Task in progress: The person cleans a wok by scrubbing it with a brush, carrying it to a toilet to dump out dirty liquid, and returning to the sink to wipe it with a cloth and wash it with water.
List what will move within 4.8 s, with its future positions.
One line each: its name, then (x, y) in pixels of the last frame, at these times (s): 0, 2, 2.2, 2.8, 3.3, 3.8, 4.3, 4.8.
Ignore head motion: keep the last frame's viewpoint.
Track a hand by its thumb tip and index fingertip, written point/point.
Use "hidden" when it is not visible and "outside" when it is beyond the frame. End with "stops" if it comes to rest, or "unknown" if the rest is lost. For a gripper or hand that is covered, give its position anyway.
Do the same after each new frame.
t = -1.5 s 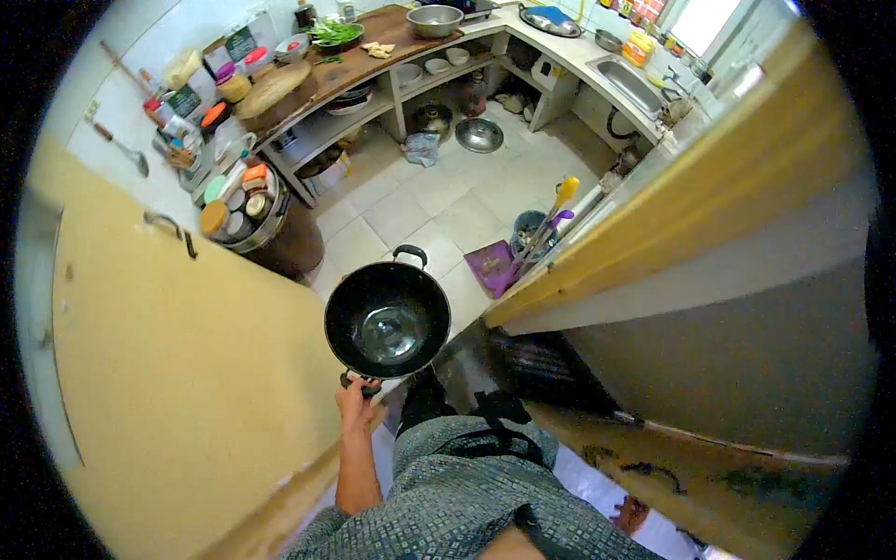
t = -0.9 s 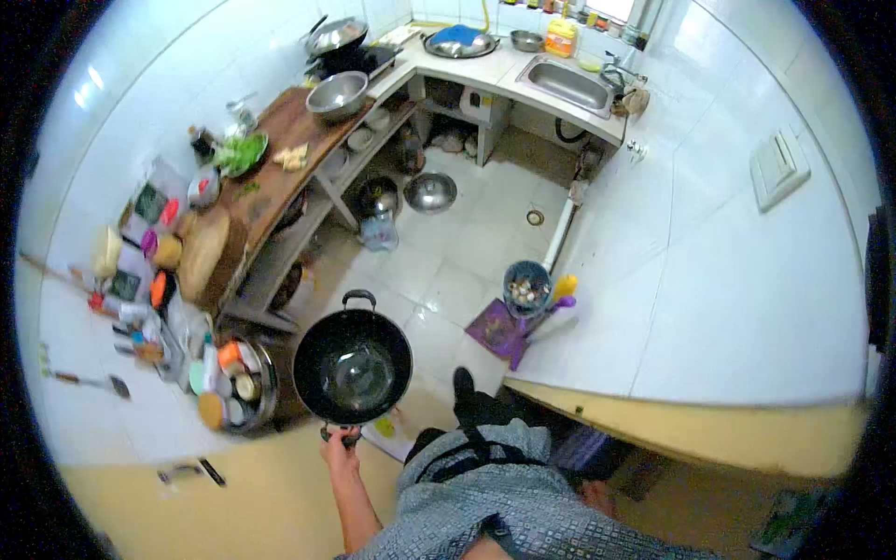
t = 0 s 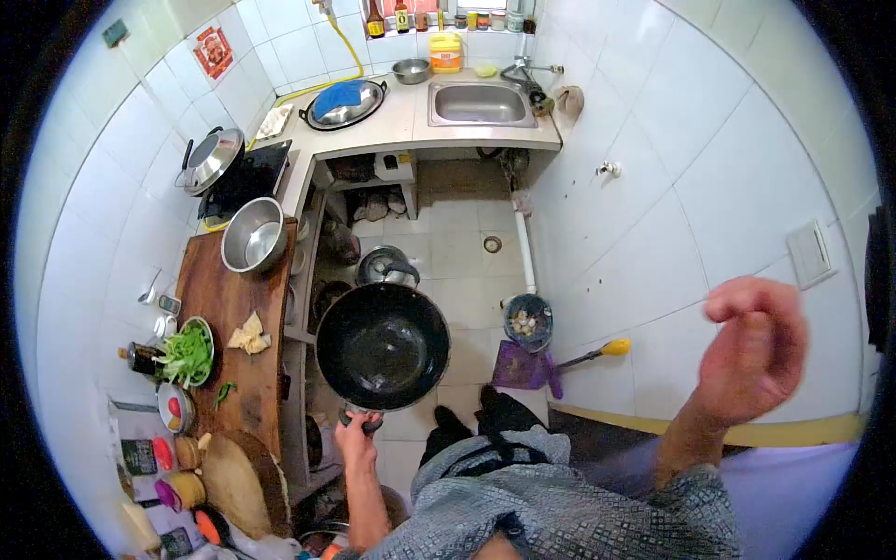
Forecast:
black two-handled wok: (382, 346) hidden (376, 172) (390, 126) (394, 98) (398, 97) (396, 103) (390, 106)

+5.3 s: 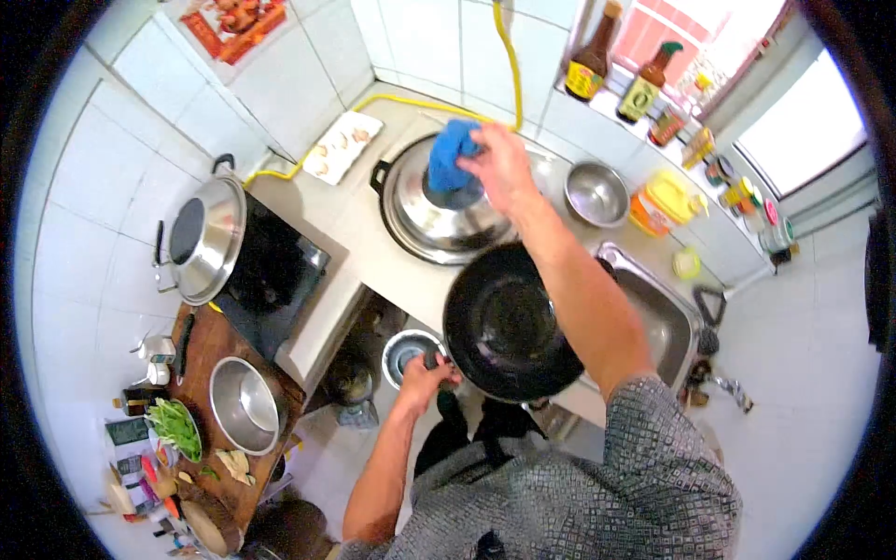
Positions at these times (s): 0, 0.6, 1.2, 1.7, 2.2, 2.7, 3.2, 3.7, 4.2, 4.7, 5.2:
blue cleaning cloth: (452, 154) (526, 294) (508, 314) (486, 339) (522, 288) (510, 356) (505, 344) (507, 345) (500, 339) (475, 341) (534, 318)
right hand: (483, 135)/(477, 132) (574, 264)/(566, 251) (487, 345)/(484, 317) (501, 356)/(492, 341) (534, 306)/(525, 294) (524, 352)/(517, 334) (520, 343)/(534, 323) (526, 343)/(546, 320) (519, 340)/(518, 327) (497, 349)/(491, 336) (547, 336)/(546, 325)

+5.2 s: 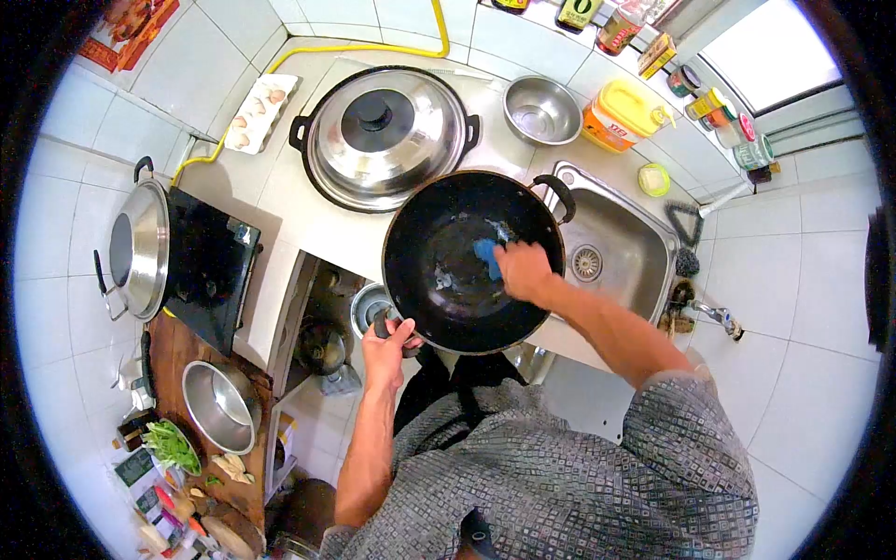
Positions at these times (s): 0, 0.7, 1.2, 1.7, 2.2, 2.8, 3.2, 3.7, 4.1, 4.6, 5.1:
blue cleaning cloth: (489, 255) (433, 219) (421, 303) (390, 211) (462, 174) (548, 218) (563, 265) (517, 341) (478, 349) (537, 206) (549, 269)
right hand: (505, 273)/(503, 261) (439, 232)/(445, 214) (429, 314)/(416, 288) (395, 225)/(396, 212) (470, 177)/(475, 168) (550, 224)/(557, 216) (563, 271)/(572, 261) (521, 342)/(530, 331) (484, 354)/(491, 339) (541, 206)/(548, 197) (555, 268)/(560, 257)

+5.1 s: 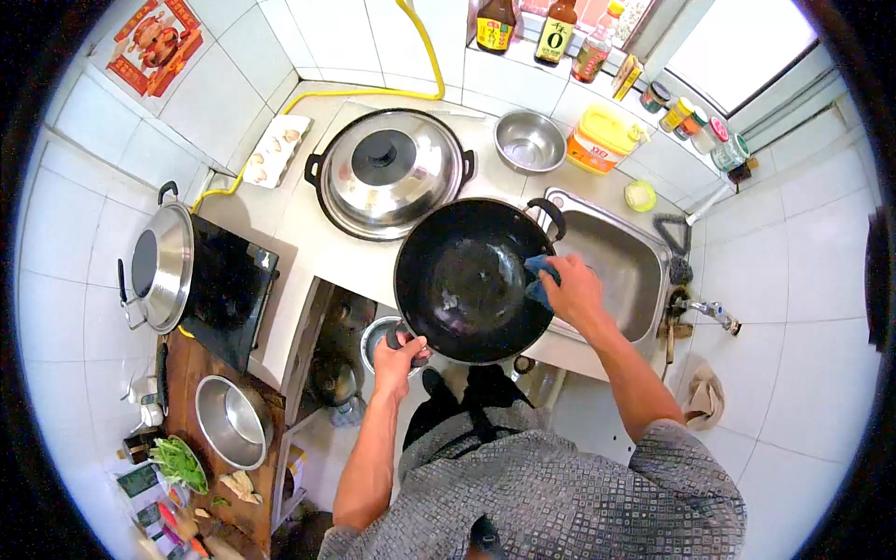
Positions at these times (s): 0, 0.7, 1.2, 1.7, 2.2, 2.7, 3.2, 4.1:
blue cleaning cloth: (540, 279) (450, 327) (436, 307) (431, 284) (495, 276) (463, 238) (465, 340) (458, 337)
left hand: (422, 339)/(416, 338) (403, 323)/(415, 329) (419, 332)/(408, 343) (419, 333)/(410, 339) (419, 335)/(413, 340) (420, 335)/(411, 342) (418, 331)/(415, 336) (395, 320)/(412, 328)
right hand: (546, 276)/(550, 267) (452, 314)/(455, 299) (456, 321)/(445, 304) (450, 295)/(443, 287) (506, 287)/(504, 280) (473, 252)/(467, 240) (470, 340)/(457, 335) (465, 336)/(453, 330)

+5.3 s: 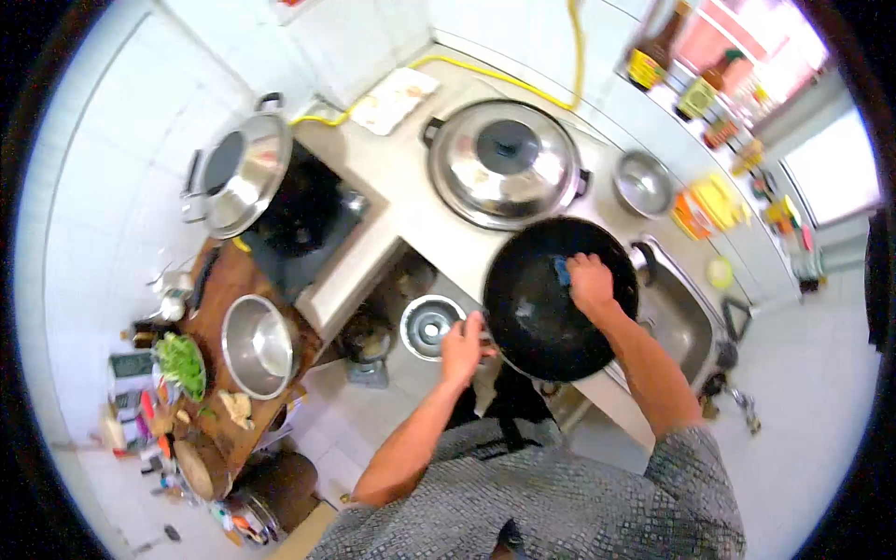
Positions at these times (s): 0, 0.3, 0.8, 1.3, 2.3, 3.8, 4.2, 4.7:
black two-handled wok: (559, 298) (562, 298) (563, 298) (562, 298) (567, 298) (668, 344) (703, 349) (700, 345)
blue cleaning cloth: (563, 270) (549, 334) (531, 338) (543, 335) (581, 337) (534, 311) stops
left hand: (476, 315)/(483, 327) (476, 313)/(485, 322) (474, 313)/(485, 321) (475, 312)/(485, 321) (487, 319)/(491, 324) (602, 345)/(600, 348) (662, 344)/(655, 352) (662, 342)/(655, 347)
right hand: (574, 278)/(572, 271) (559, 344)/(558, 332) (542, 346)/(542, 334) (553, 341)/(555, 328) (588, 343)/(596, 331) (755, 405)/(764, 411) (747, 398)/(752, 396) (742, 404)/(750, 394)

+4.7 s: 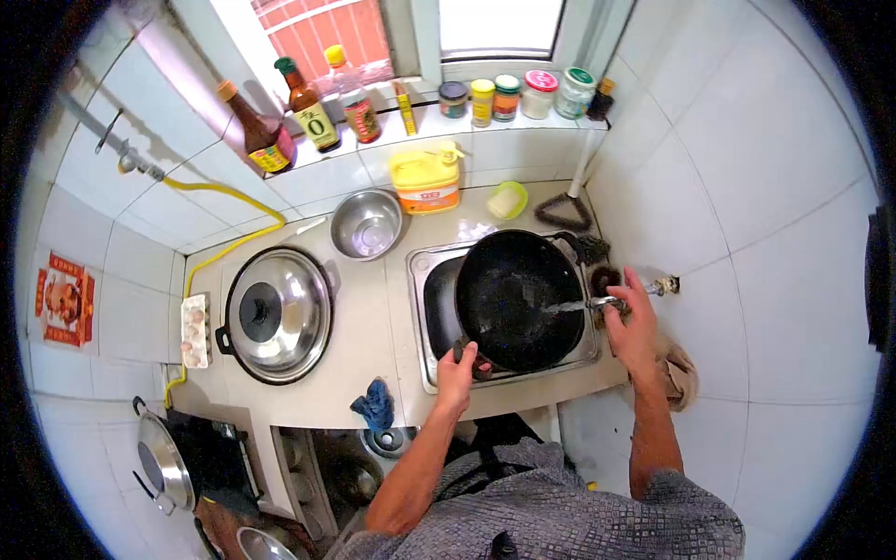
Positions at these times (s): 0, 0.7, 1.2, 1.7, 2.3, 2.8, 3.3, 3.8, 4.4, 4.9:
black two-handled wok: (519, 301) (518, 304) (518, 304) (504, 306) (499, 304) (491, 304) (485, 304) (480, 310) stops
steel wool scrubber: (592, 249) (592, 249) (592, 249) (592, 249) (586, 246) (531, 271) (470, 349) (485, 338) (454, 312) (476, 337)
left hand: (473, 343)/(474, 349) (464, 346)/(467, 353) (462, 346)/(466, 353) (450, 352)/(454, 359) (445, 351)/(448, 361) (451, 353)/(440, 361) (442, 349)/(437, 358) (439, 345)/(435, 352) stops
right hand: (611, 309)/(612, 291) (616, 324)/(623, 282) (612, 321)/(624, 280) (601, 292)/(632, 281) (583, 257)/(594, 231) (539, 273)/(535, 255) (470, 340)/(466, 331) (482, 332)/(478, 322) (455, 318)/(449, 311) (472, 347)/(469, 338)

